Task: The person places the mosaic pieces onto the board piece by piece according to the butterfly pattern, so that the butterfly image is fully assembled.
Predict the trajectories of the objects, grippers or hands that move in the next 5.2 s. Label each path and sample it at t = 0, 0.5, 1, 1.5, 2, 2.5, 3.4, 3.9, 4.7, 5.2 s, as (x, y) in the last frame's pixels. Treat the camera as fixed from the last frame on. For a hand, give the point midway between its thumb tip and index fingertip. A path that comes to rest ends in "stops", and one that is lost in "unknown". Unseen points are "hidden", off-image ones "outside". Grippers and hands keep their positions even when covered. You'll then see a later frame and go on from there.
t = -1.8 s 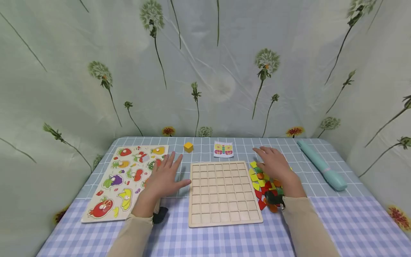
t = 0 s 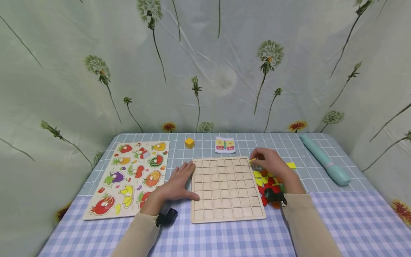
yellow square tile: (252, 161) (227, 161) (209, 163) (198, 163) (198, 169) stops
yellow square tile: (256, 161) (256, 161) (256, 161) (256, 161) (256, 161) (256, 161) (256, 161) (256, 161) (231, 156) (216, 164)
right hand: (249, 162) (225, 161) (207, 162) (197, 162) (196, 168) (197, 171) (249, 156) (255, 162) (231, 157) (214, 165)

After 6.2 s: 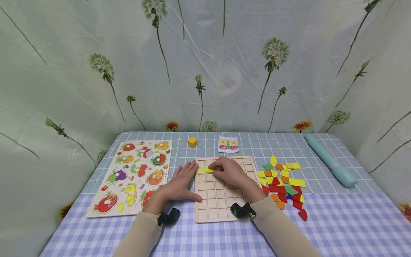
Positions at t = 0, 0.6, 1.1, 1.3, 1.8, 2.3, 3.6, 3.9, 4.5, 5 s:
yellow square tile: (261, 174) (261, 174) (261, 174) (261, 174) (261, 174) (262, 171) (239, 163) (231, 166) (217, 172) (206, 175)
right hand: (209, 171) (216, 172) (239, 162) (247, 165) (259, 174) (260, 172) (237, 164) (229, 167) (214, 173) (204, 177)

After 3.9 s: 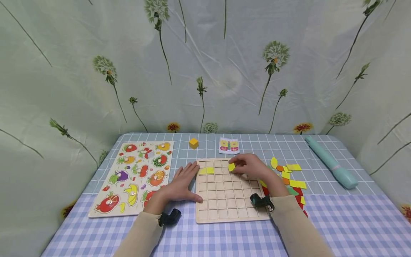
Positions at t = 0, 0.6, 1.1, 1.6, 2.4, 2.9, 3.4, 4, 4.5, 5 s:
yellow square tile: (232, 167) (218, 173) (207, 176) (205, 178) stops
right hand: (230, 168) (215, 175) (205, 178) (203, 179) (202, 182) (202, 186) (202, 184) (213, 177) (252, 157) (270, 163)

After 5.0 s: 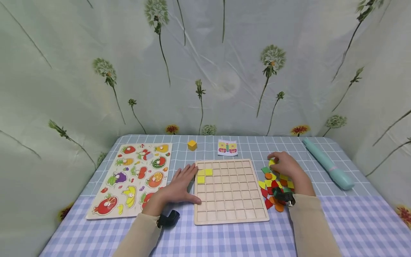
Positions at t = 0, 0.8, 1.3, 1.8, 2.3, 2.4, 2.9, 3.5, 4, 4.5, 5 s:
yellow quarter-circle tile: (272, 163) (273, 162) (268, 158) (254, 156) (231, 163) (227, 164) (218, 171) stops
right hand: (268, 165) (271, 163) (266, 157) (253, 155) (230, 161) (225, 163) (216, 170) (214, 170) (214, 173) (216, 178) (220, 177)

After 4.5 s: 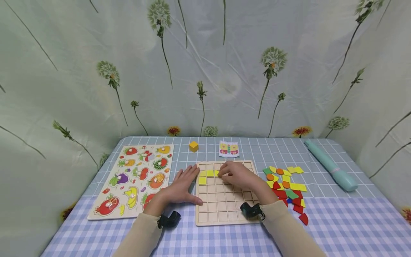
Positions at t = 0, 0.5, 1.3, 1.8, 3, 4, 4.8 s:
orange round tile: (270, 177) (270, 177) (270, 177) (269, 175) (247, 168) (220, 175) (212, 180)
right hand: (218, 179) (221, 178) (261, 175) (265, 178) (245, 170) (218, 175) (209, 181)

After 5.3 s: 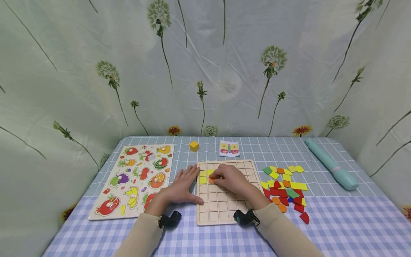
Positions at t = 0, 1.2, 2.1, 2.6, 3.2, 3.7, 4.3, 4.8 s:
yellow square tile: (274, 175) (274, 175) (274, 175) (274, 175) (273, 174) (270, 170) (257, 164) (238, 169)
right hand: (209, 181) (214, 183) (263, 167) (271, 173) (269, 174) (267, 173) (253, 165) (235, 171)

